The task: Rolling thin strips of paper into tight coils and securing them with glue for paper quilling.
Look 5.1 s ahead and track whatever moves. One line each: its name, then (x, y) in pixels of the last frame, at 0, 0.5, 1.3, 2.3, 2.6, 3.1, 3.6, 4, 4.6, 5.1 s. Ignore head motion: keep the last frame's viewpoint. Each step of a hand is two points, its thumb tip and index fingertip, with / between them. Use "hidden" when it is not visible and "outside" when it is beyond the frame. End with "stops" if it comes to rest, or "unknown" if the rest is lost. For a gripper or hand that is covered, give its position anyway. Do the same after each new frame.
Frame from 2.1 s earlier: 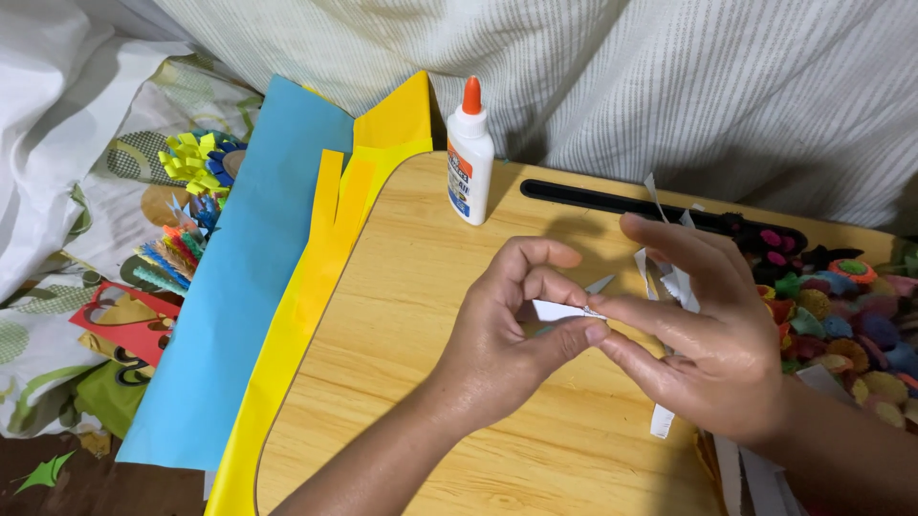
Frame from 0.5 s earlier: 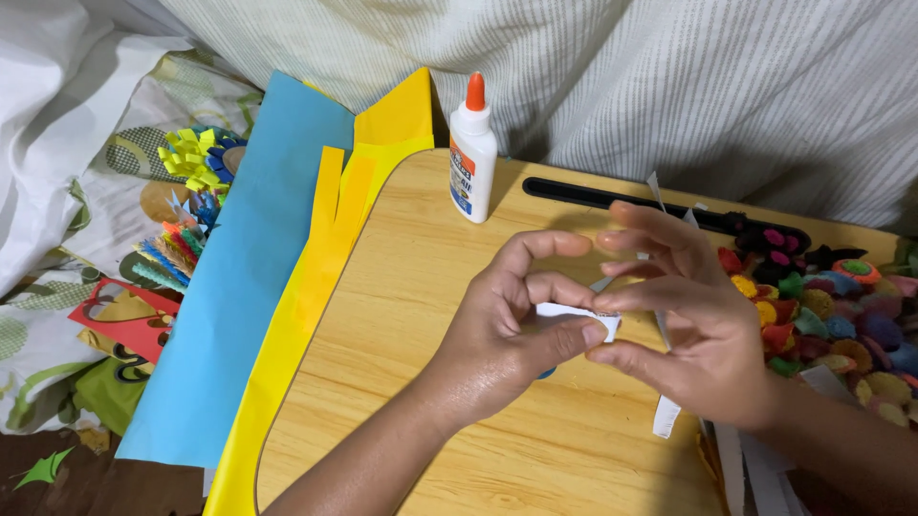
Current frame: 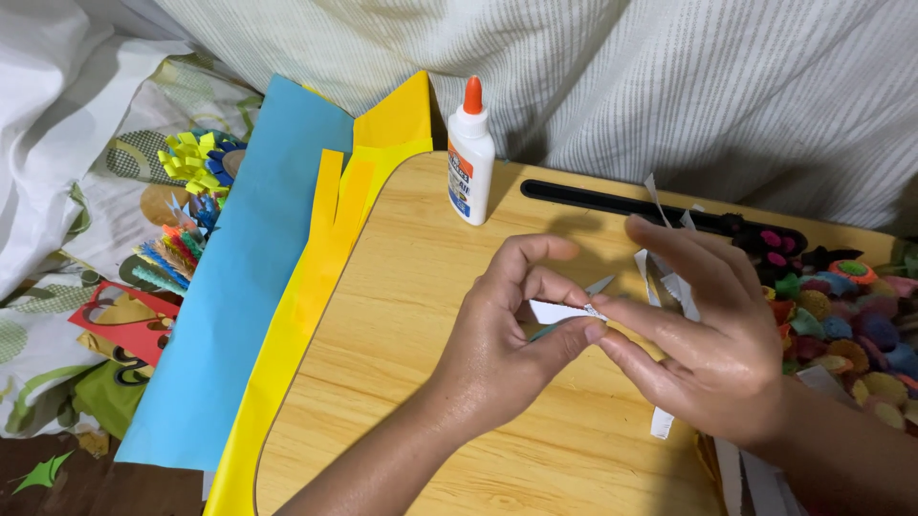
white paper strip coil: (571, 311) (573, 310) (586, 318) (575, 313) (574, 314) (585, 323) (583, 325) (581, 331) (586, 322) (595, 342)
left hand: (602, 321)/(574, 255) (589, 313)/(563, 250) (599, 337)/(578, 254) (594, 316)/(560, 234) (590, 315)/(562, 243) (602, 333)/(572, 235) (607, 337)/(573, 239) (615, 337)/(571, 241) (603, 323)/(566, 245) (612, 354)/(603, 247)
right hand: (597, 322)/(598, 302) (592, 316)/(600, 295) (591, 349)/(599, 299) (593, 311)/(604, 292) (591, 313)/(602, 293) (598, 347)/(606, 309) (597, 336)/(610, 308) (604, 326)/(609, 309) (605, 328)/(616, 301) (602, 370)/(611, 332)

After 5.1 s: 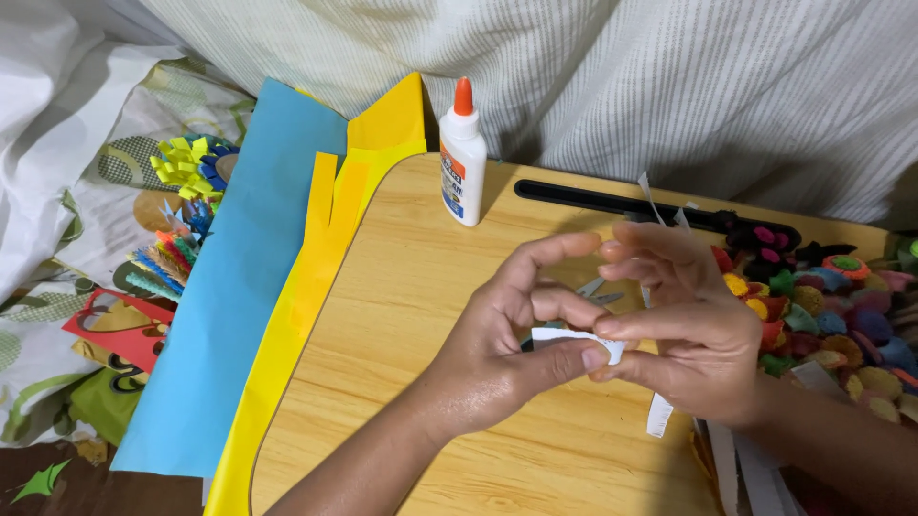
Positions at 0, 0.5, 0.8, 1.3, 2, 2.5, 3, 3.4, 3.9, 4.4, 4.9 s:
white paper strip coil: (588, 341) (576, 334) (578, 335) (588, 319) (595, 333) (586, 323) (591, 313) (591, 325) (591, 323) (582, 320) (583, 322)
left hand: (604, 353)/(595, 246) (609, 351)/(575, 253) (615, 349)/(574, 252) (595, 323)/(564, 252) (601, 349)/(595, 250) (604, 340)/(574, 267) (593, 326)/(561, 248) (583, 329)/(566, 262) (585, 329)/(567, 258) (588, 329)/(573, 268) (582, 331)/(566, 264)
right hand: (596, 369)/(603, 331) (591, 345)/(596, 323) (594, 339)/(594, 316) (597, 322)/(610, 296) (596, 360)/(598, 321) (593, 337)/(595, 313) (592, 315)/(598, 292) (590, 332)/(593, 304) (591, 335)/(593, 304) (591, 309)/(598, 297) (590, 319)/(598, 306)

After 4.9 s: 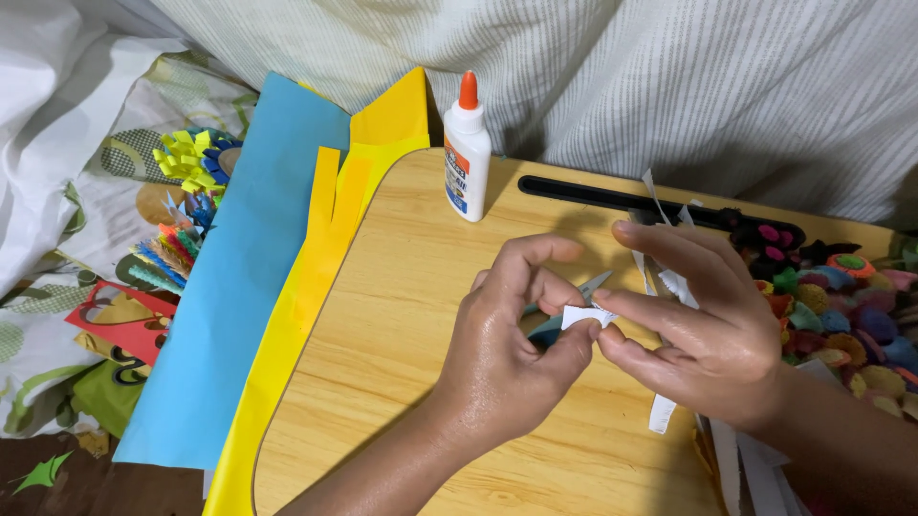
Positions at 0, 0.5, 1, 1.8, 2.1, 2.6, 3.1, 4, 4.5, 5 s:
white paper strip coil: (588, 317) (600, 327) (589, 317) (573, 301) (576, 302) (591, 295) (594, 296) (599, 304) (600, 296) (593, 299)
left hand: (588, 325)/(573, 258) (612, 346)/(588, 244) (606, 336)/(566, 246) (579, 302)/(559, 256) (596, 309)/(573, 261) (576, 310)/(579, 303) (583, 306)/(575, 296) (587, 306)/(577, 296) (578, 315)/(587, 311) (595, 317)/(582, 306)
right hand: (595, 314)/(604, 300) (610, 346)/(608, 311) (594, 334)/(603, 309) (591, 328)/(579, 296) (594, 315)/(587, 298) (608, 294)/(602, 279) (640, 311)/(615, 277) (610, 327)/(619, 306) (611, 317)/(620, 307) (607, 321)/(611, 312)

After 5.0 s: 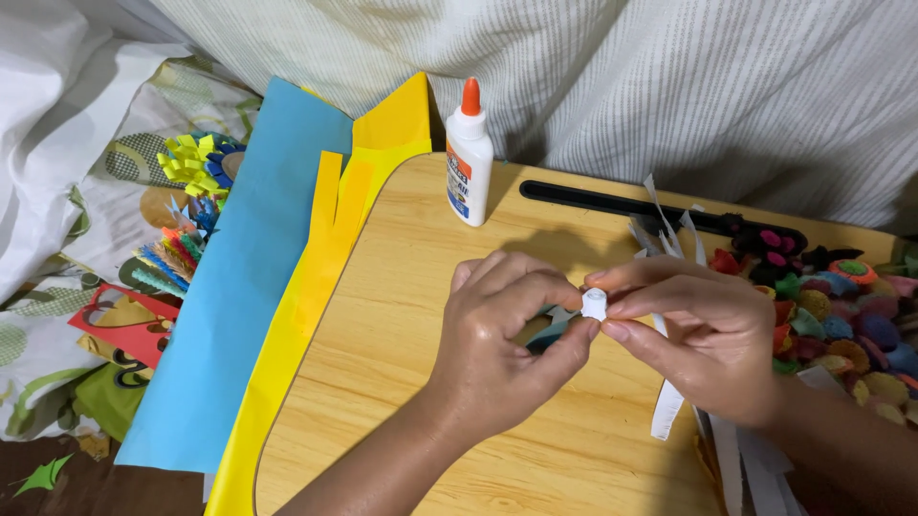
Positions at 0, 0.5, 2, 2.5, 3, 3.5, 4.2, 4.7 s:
white paper strip coil: (594, 304) (591, 303) (587, 282) (582, 289) (580, 290) (576, 295) stops
white glue bottle with orange cap: (469, 162) (469, 162) (474, 154) (474, 168) (512, 156) (485, 186) (480, 190) (490, 191)
left hand: (595, 323)/(583, 311) (588, 308)/(574, 301) (455, 196)/(492, 168) (482, 181)/(477, 169) (534, 173)/(513, 158) (506, 189)/(481, 177) (508, 212)/(479, 183) (525, 222)/(491, 194)
right hand: (607, 326)/(612, 317) (604, 334)/(609, 305) (599, 282)/(585, 259) (589, 290)/(580, 270) (594, 294)/(582, 271) (592, 296)/(578, 274) (592, 302)/(580, 278) (597, 307)/(582, 282)

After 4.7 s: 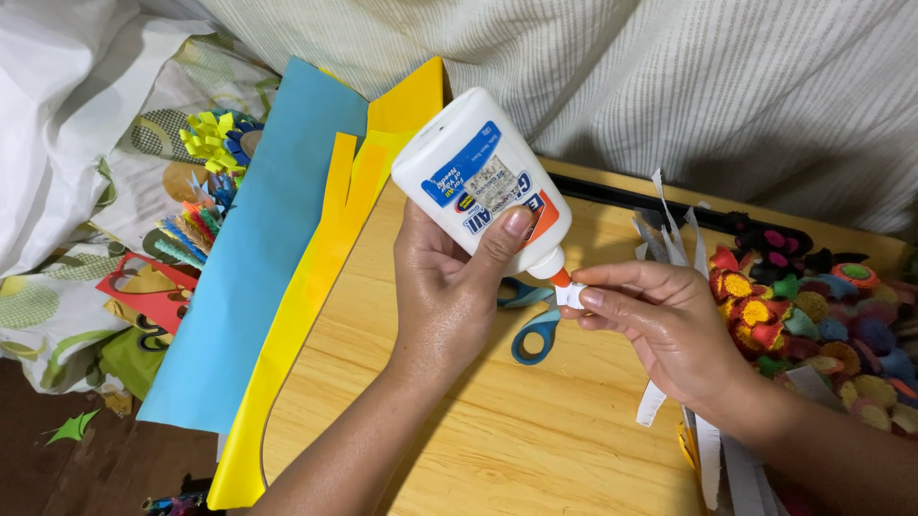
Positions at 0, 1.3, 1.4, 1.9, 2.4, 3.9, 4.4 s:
white paper strip coil: (571, 295) (578, 290) (579, 290) (583, 289) (594, 281) (579, 309) (578, 309)
white glue bottle with orange cap: (483, 186) (446, 183) (464, 188) (482, 195) (475, 193) stops
left hand: (519, 217)/(489, 187) (472, 201)/(476, 176) (470, 215)/(473, 190) (495, 210)/(497, 190) (531, 274)/(558, 252) (565, 312)/(569, 320) (571, 318)/(565, 321)
right hand: (592, 301)/(579, 276) (595, 299)/(583, 272) (596, 299)/(584, 272) (597, 297)/(584, 271) (607, 291)/(596, 264) (591, 323)/(588, 299) (588, 329)/(586, 308)

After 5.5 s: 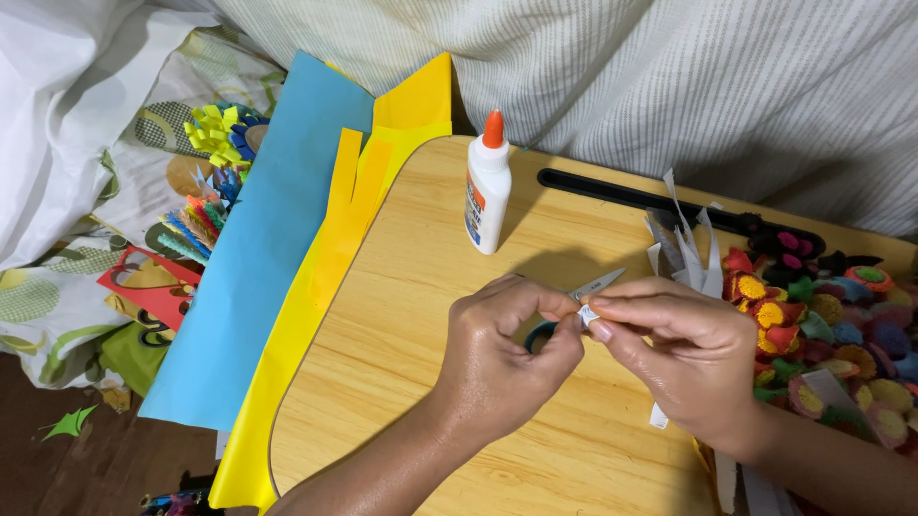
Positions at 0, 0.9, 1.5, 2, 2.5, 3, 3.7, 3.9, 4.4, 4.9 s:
white paper strip coil: (587, 315) (586, 312) (585, 301) (579, 303) (588, 288) (585, 298) (579, 300) (576, 300) (576, 304) (582, 297)
white glue bottle with orange cap: (488, 189) (488, 189) (488, 189) (491, 187) (542, 123) (538, 192) (544, 200) (552, 204) (563, 211) (488, 170)
left hand: (570, 316)/(573, 323) (578, 315)/(579, 319) (554, 296)/(553, 298) (446, 212)/(507, 190) (557, 165)/(540, 113) (578, 230)/(527, 173) (587, 242)/(534, 175) (593, 246)/(545, 180) (602, 256)/(554, 183) (506, 176)/(517, 177)
right hand: (595, 330)/(596, 308) (593, 327)/(591, 307) (596, 310)/(588, 288) (584, 316)/(583, 284) (591, 298)/(591, 272) (584, 305)/(582, 280) (582, 312)/(581, 286) (581, 315)/(581, 287) (578, 316)/(577, 289) (587, 311)/(581, 285)

